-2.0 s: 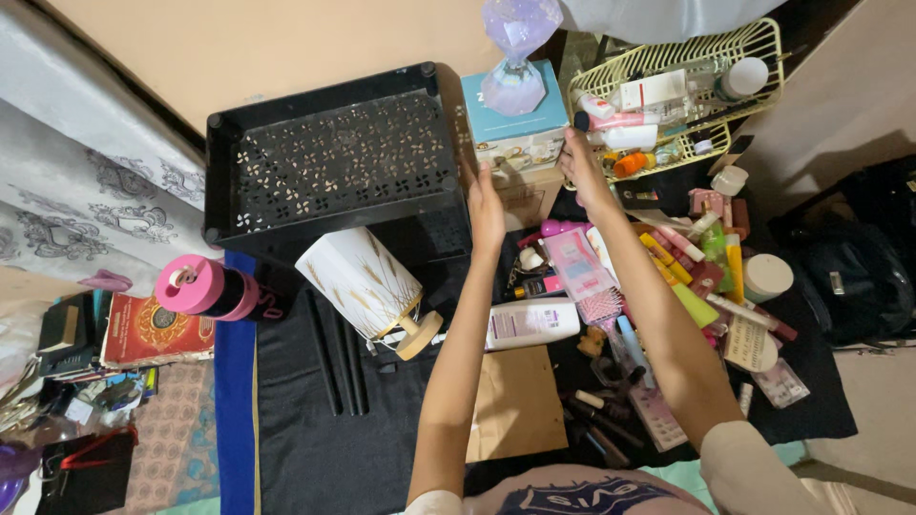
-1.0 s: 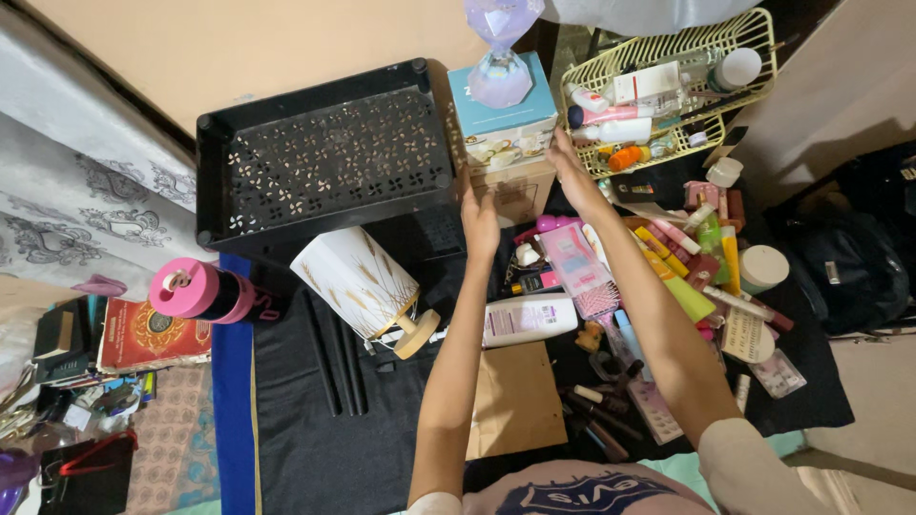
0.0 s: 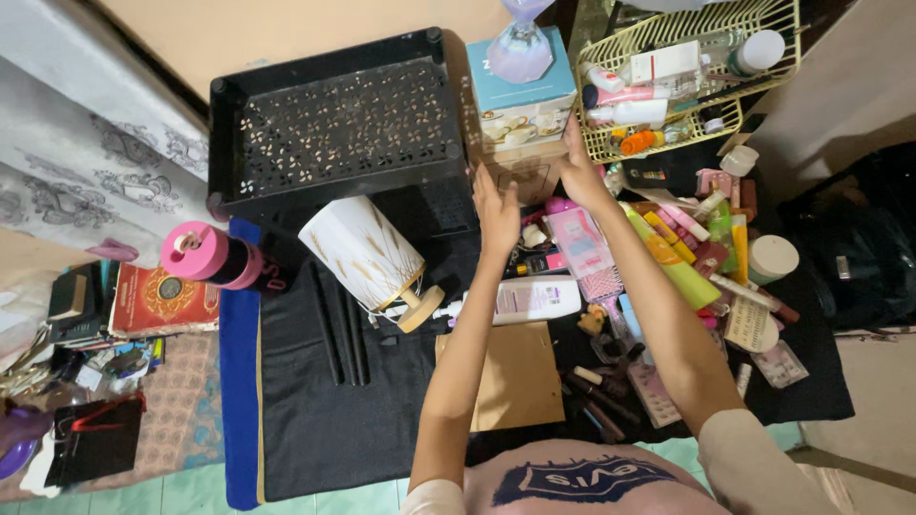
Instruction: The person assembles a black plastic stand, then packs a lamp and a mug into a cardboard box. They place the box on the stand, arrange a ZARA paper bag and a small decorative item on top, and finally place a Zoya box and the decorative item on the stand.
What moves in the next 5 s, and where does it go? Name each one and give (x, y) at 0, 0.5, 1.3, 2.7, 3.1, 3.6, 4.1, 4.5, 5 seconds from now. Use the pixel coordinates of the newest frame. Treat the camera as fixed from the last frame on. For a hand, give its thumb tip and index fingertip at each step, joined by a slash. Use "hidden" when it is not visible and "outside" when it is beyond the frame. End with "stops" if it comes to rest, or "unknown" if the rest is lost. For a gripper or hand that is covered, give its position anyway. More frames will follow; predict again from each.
white wheat-print lamp with wooden base and cord: (369, 260) (369, 260) (358, 257) (383, 286) (400, 303) (435, 293) (462, 298) (454, 306) (441, 307)
brown cardboard box: (527, 172) (500, 182) stops
black plastic rod: (356, 339) (356, 339) (356, 339) (356, 339) (356, 339) (356, 339) (356, 339) (356, 339) (286, 387)
left hand: (513, 185)/(479, 160) (481, 297)/(482, 279) (354, 306)/(365, 298) (371, 337)/(341, 318) (317, 316)/(326, 316) (369, 330)/(372, 314) (392, 331)/(395, 319) (396, 341)/(400, 332) (326, 342)/(332, 340)
right hand: (554, 161)/(571, 109) (546, 198)/(558, 168) (428, 263)/(420, 266) (430, 291)/(439, 261) (455, 304)/(452, 263) (479, 327)/(481, 268) (502, 352)/(519, 288) (505, 357)/(523, 292) (518, 360)/(545, 301)

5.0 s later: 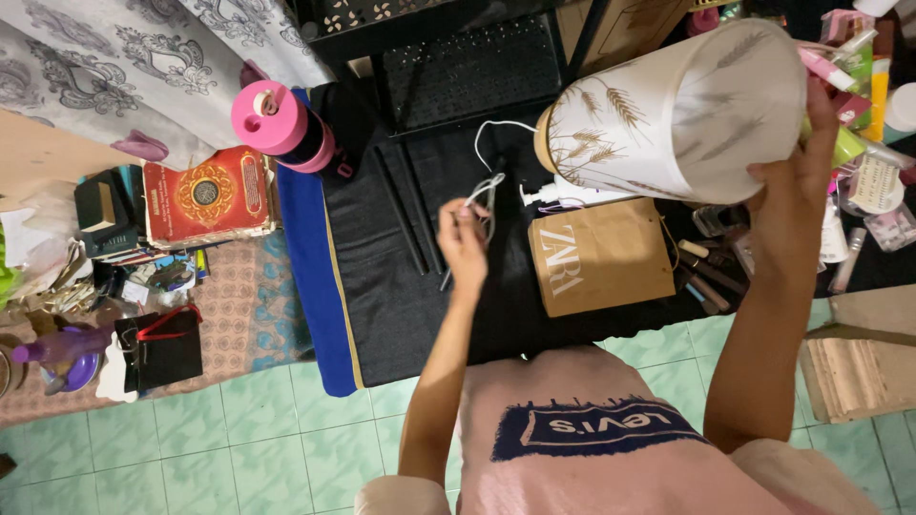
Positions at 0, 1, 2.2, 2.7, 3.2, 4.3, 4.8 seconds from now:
white wheat-print lamp with wooden base and cord: (666, 122) (677, 144) (494, 159) (554, 133) (555, 109) (521, 87) (487, 77)
black plastic rod: (461, 240) (350, 214) stops
left hand: (470, 208)/(473, 206) (423, 172)/(429, 165) (271, 174)/(268, 157) (328, 188)/(315, 168) (498, 208)/(437, 137) (454, 159)/(485, 146) (438, 141)/(479, 127)
right hand: (756, 175)/(806, 96) (773, 194)/(817, 108) (539, 175)/(536, 118) (626, 155)/(625, 91) (638, 129)/(637, 54) (485, 165)/(468, 156) (477, 144)/(453, 151)

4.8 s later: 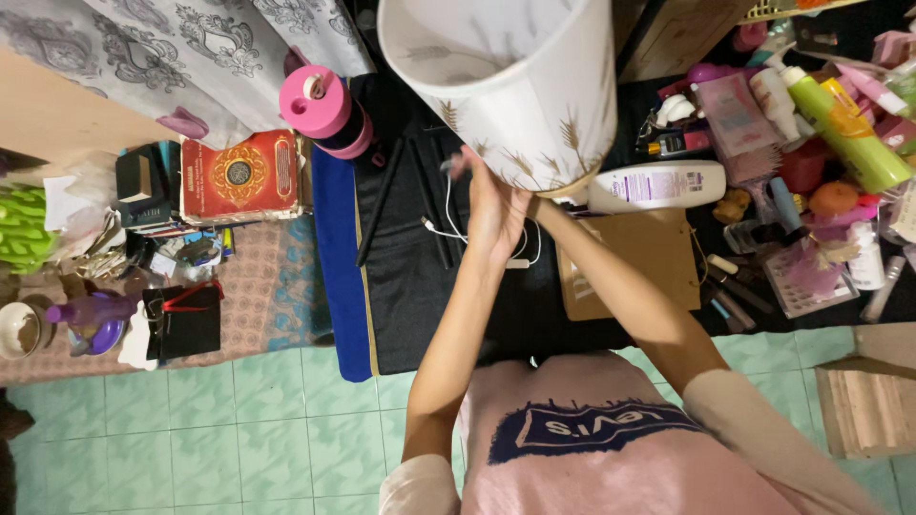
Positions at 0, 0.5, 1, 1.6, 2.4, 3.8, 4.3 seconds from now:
white wheat-print lamp with wooden base and cord: (515, 89) (425, 71) (474, 109) (510, 84) (461, 128) (464, 185) (462, 180)
left hand: (464, 149)/(504, 137) (405, 143)/(434, 116) (449, 180)/(481, 158) (475, 148)/(513, 127) (449, 192)/(483, 169) (471, 225)/(499, 188) (457, 220)/(497, 183)
right hand: (501, 153)/(477, 159) (515, 242)/(499, 236) (579, 169)/(571, 153) (528, 174)/(519, 161) (571, 140)/(566, 129) (553, 218)/(563, 154) (592, 188)/(566, 174)

